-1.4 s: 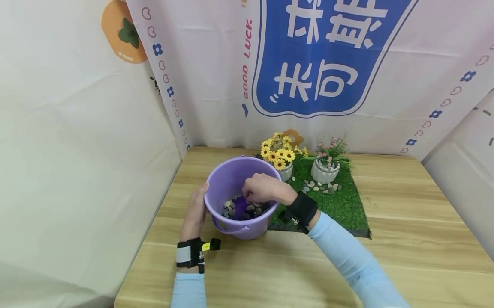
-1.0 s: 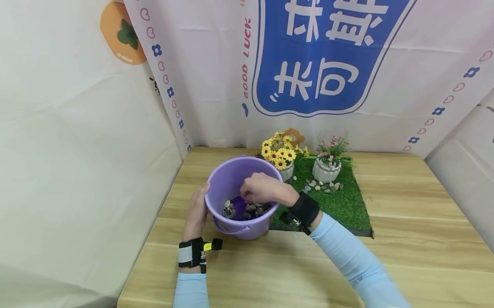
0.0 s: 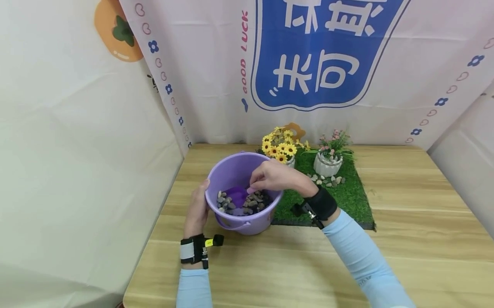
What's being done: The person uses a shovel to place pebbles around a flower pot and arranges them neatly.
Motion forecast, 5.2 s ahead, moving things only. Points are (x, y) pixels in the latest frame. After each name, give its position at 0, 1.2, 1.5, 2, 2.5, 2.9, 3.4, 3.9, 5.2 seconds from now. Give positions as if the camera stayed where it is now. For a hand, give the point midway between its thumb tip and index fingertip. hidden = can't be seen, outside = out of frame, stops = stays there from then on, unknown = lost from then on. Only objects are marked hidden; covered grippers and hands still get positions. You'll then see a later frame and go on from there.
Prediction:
purple shovel with pink handle: (240, 195) (245, 184) (249, 181) (255, 173) (264, 162) (273, 157) (285, 155) (297, 156) (309, 174)
scoop of pebbles: (225, 199) (229, 188) (232, 183) (239, 175) (247, 164) (256, 157) (267, 154) (282, 155) (293, 173)
right hand: (244, 188) (254, 182) (258, 178) (268, 169) (279, 159) (288, 155) (300, 153) (313, 156) (322, 175)

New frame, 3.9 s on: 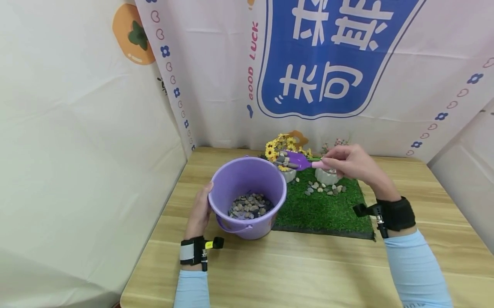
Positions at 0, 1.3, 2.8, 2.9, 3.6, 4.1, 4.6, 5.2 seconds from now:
purple shovel with pink handle: (301, 162) (311, 180) (309, 187) (309, 187) (309, 187) (310, 186) (316, 185) (321, 184)
scoop of pebbles: (286, 160) (295, 178) (294, 185) (294, 185) (297, 186) stops
right hand: (317, 162) (325, 181) (319, 188) (319, 187) (317, 187) (317, 185) (323, 184) (329, 183)

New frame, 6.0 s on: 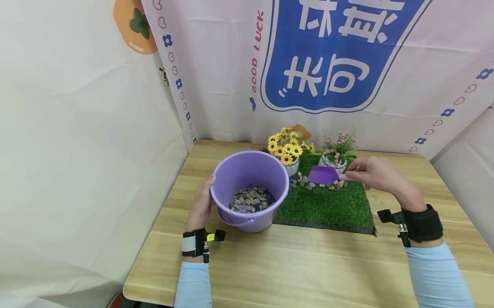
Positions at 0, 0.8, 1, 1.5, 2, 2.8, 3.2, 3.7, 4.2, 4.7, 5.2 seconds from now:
purple shovel with pink handle: (326, 175) (316, 162) (310, 164) (297, 165) (291, 173) (283, 177) (278, 180) (273, 186) (262, 191) (257, 198) (261, 202)
right hand: (339, 176) (338, 164) (332, 164) (318, 166) (309, 171) (296, 172) (290, 174) (279, 179) (267, 184) (260, 190) (261, 193)

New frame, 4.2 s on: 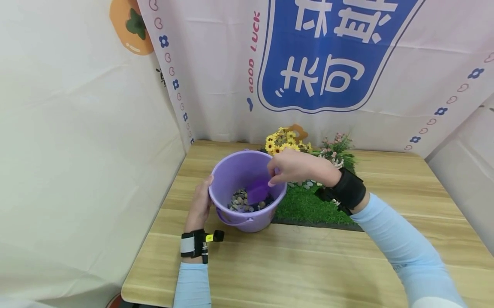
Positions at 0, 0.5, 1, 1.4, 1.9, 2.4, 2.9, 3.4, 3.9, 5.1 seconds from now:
purple shovel with pink handle: (260, 191) (255, 197) (259, 201) (250, 201) (250, 202) (249, 201) (246, 200) (244, 199) (243, 201) (253, 198)
right hand: (265, 183) (258, 190) (259, 193) (255, 194) (252, 195) (249, 194) (246, 196) (245, 196) (244, 197) (252, 188)

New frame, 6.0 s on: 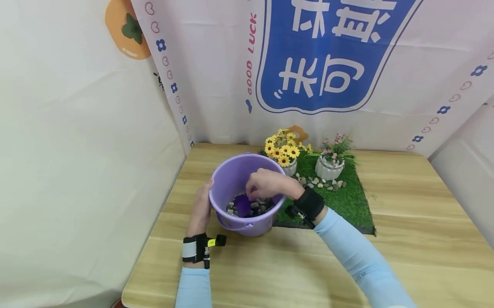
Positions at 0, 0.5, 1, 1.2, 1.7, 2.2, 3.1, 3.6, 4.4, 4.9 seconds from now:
purple shovel with pink handle: (244, 204) (241, 207) (241, 194) (242, 193) (243, 189) (246, 183) (253, 177) (263, 168) (279, 160) (289, 158)
scoop of pebbles: hidden hidden (224, 202) (224, 199) (223, 194) (227, 186) (233, 179) (243, 168) (260, 159) (270, 156)
right hand: (243, 198) (240, 198) (249, 179) (250, 179) (254, 177) (259, 173) (267, 167) (277, 160) (295, 155) (306, 154)

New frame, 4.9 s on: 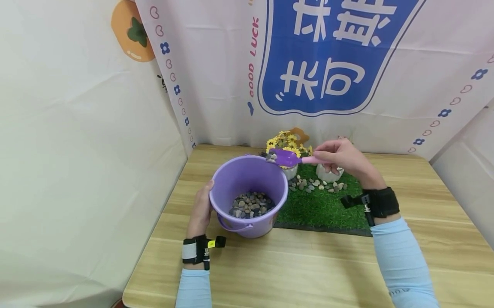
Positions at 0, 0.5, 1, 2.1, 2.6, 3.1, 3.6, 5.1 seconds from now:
purple shovel with pink handle: (290, 159) (301, 160) (308, 169) (302, 186) (301, 187) (301, 186) (303, 186) (318, 185)
scoop of pebbles: (272, 157) (283, 157) (290, 167) hidden hidden hidden hidden (292, 185)
right hand: (307, 156) (319, 157) (324, 167) (312, 183) (310, 184) (308, 181) (311, 180) (333, 181)

